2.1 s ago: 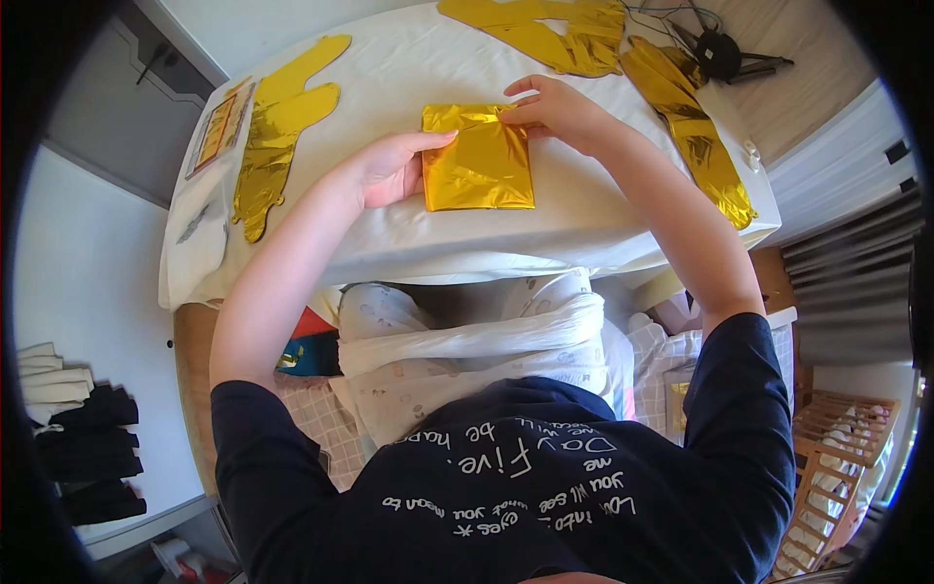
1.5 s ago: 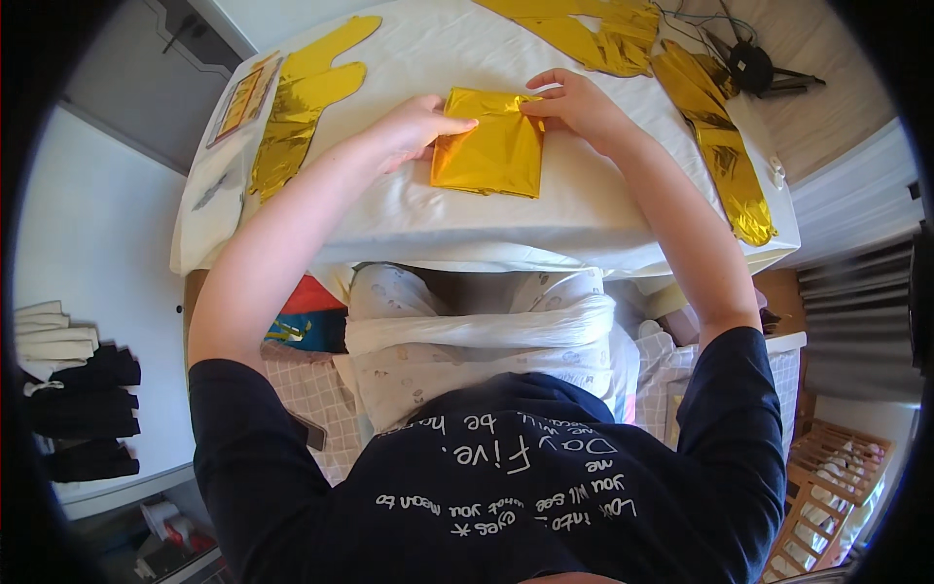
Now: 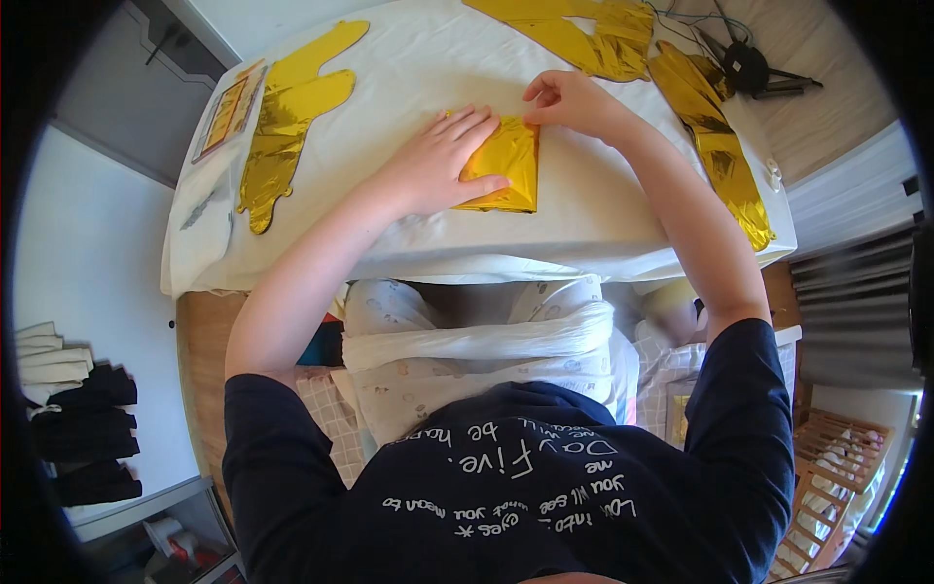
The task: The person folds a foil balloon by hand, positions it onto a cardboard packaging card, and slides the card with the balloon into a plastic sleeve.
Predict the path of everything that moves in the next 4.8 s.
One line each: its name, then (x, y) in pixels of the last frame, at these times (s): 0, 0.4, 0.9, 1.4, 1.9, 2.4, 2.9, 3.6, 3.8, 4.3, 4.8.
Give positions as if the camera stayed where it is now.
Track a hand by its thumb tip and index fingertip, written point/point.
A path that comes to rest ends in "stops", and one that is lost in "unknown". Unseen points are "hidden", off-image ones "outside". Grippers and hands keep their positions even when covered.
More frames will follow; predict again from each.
left hand: (502, 183)/(489, 118) (500, 184)/(489, 115) (451, 187)/(459, 111) (437, 215)/(450, 120) (445, 196)/(449, 107) (435, 218)/(451, 127) (428, 210)/(450, 127) (464, 213)/(462, 202) (465, 209)/(453, 206) (455, 198)/(454, 191) (494, 185)/(480, 121)
right hand: (530, 120)/(531, 106) (504, 171)/(503, 120) (502, 204)/(506, 124) unknown

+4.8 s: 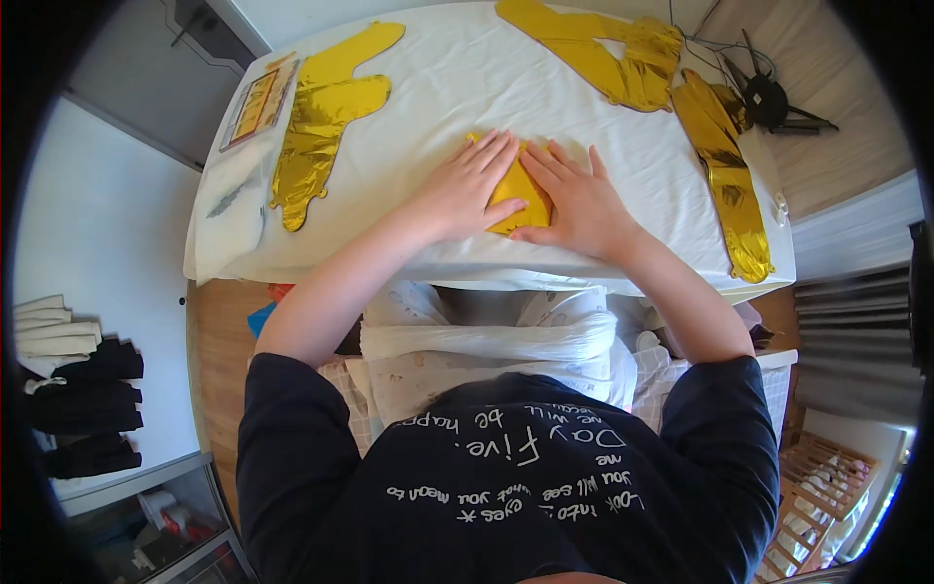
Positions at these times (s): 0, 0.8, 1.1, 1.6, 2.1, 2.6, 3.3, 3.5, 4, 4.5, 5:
left hand: (519, 202)/(511, 140) (518, 221)/(506, 139) (457, 135)/(449, 127) (483, 131)/(476, 133) (478, 129)/(477, 131) (478, 144)/(469, 123) (516, 228)/(511, 145) (515, 227)/(505, 145) (517, 228)/(508, 143) (513, 233)/(503, 144) (534, 188)/(534, 135)

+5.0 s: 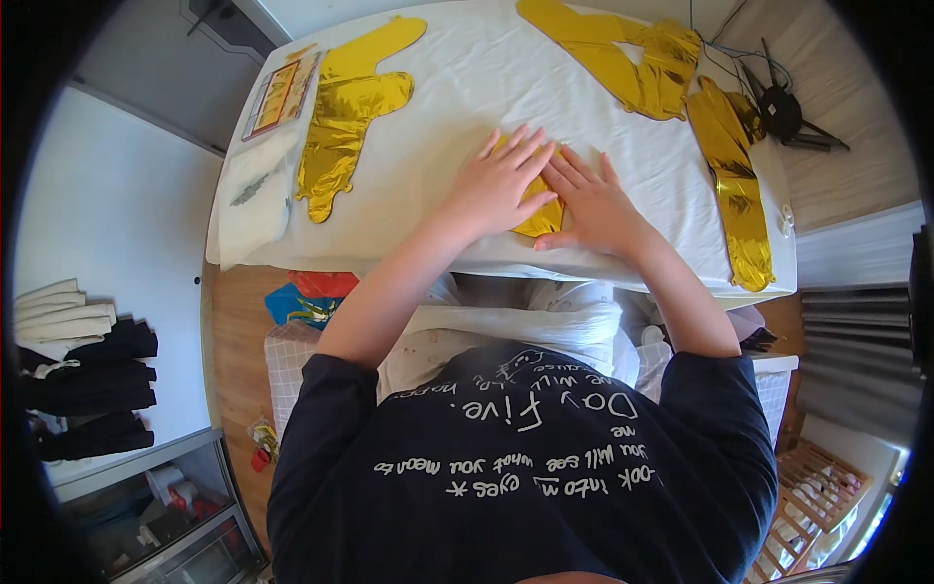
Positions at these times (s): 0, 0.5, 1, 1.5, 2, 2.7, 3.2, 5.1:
left hand: (548, 191)/(550, 141) (547, 208)/(535, 142) (539, 201)/(547, 150) (524, 186)/(539, 136) (485, 218)/(510, 139) (463, 226)/(481, 129) (477, 231)/(467, 211) (457, 233)/(457, 217)
right hand: (538, 251)/(542, 156) (566, 186)/(582, 127) (489, 189)/(519, 134) (516, 159)/(530, 127) (498, 174)/(518, 133) (486, 195)/(516, 137) stops

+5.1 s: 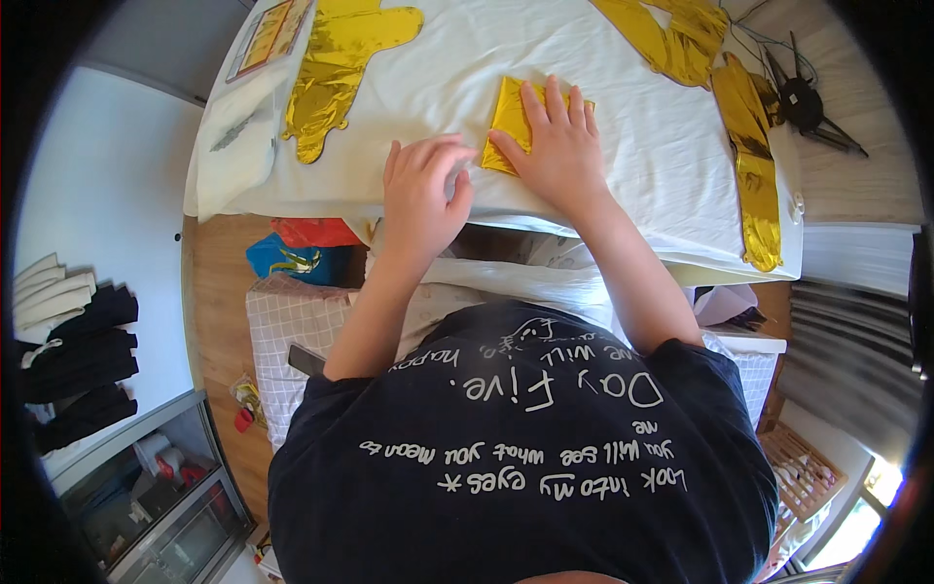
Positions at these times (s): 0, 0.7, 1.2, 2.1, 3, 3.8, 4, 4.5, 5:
gray cardboard card: hidden hidden hidden hidden hidden (271, 32) (245, 25) (370, 73) (422, 117)
left hand: (464, 177)/(466, 159) (464, 184)/(469, 154) (476, 203)/(487, 164) (484, 176)/(510, 88) (341, 30)/(325, 19) (289, 33)/(287, 32) (237, 20)/(238, 16) (287, 92)/(296, 82) (443, 140)/(431, 97)

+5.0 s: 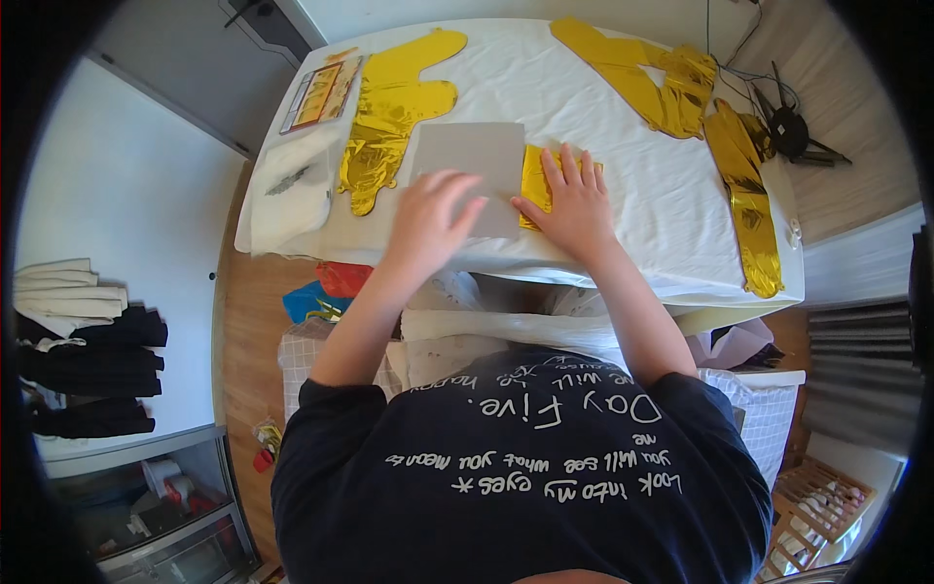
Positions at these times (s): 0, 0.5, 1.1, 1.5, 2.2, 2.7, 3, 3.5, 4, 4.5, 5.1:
folded gold foil balloon: (562, 191) (558, 191) (552, 190) (553, 190) (476, 178) (467, 177) (489, 182) (566, 193) stops
gray cardboard card: (464, 180) (462, 183) (465, 185) (465, 185) (465, 185) (458, 179) (476, 179) (557, 193) stops
left hand: (478, 200)/(467, 163) (498, 220)/(500, 167) (519, 138)/(522, 146) (538, 141)/(538, 152) (449, 134)/(462, 144) (430, 174)/(420, 146) (453, 193)/(439, 152) (529, 194)/(526, 160) (533, 205)/(531, 157) (530, 197)/(528, 140) (584, 180)/(569, 128)
right hand: (516, 200)/(549, 148) (518, 199)/(549, 150) (514, 196)/(547, 148) (514, 196)/(549, 147) (435, 190)/(465, 135) (426, 187)/(455, 137) (453, 194)/(471, 142) (534, 208)/(549, 152) (528, 212)/(548, 152) (526, 227)/(550, 148) (541, 218)/(565, 135)

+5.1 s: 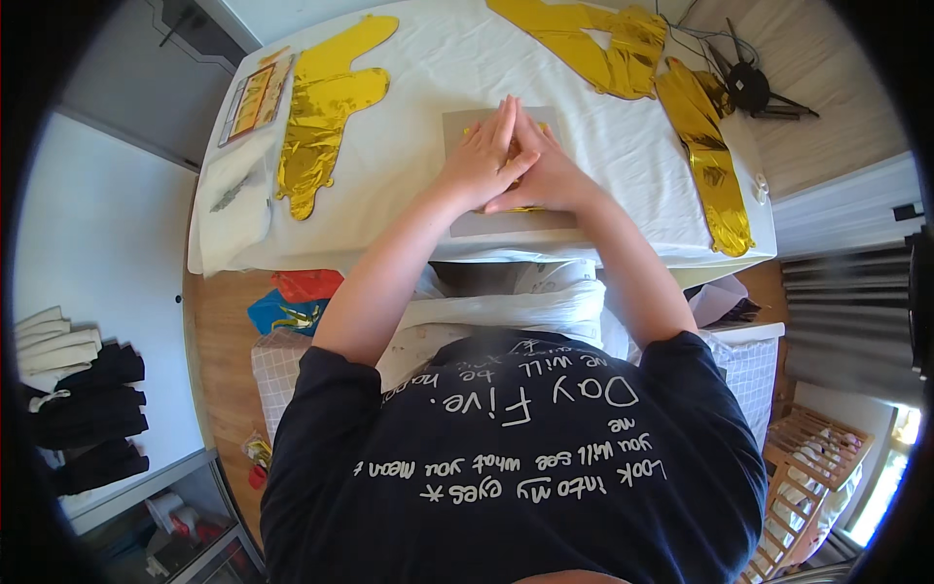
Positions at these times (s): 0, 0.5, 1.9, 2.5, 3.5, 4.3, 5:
left hand: (530, 153)/(510, 101) (545, 195)/(525, 122) (533, 211)/(530, 128) (536, 199)/(528, 122) (539, 214)/(531, 132) (494, 211)/(494, 124) (491, 221)/(478, 124)
right hand: (487, 198)/(506, 109) (555, 199)/(550, 182) (759, 202)/(762, 201) (606, 193)/(607, 184) (562, 166)/(554, 147) (486, 155)/(496, 114) (497, 207)/(489, 139)

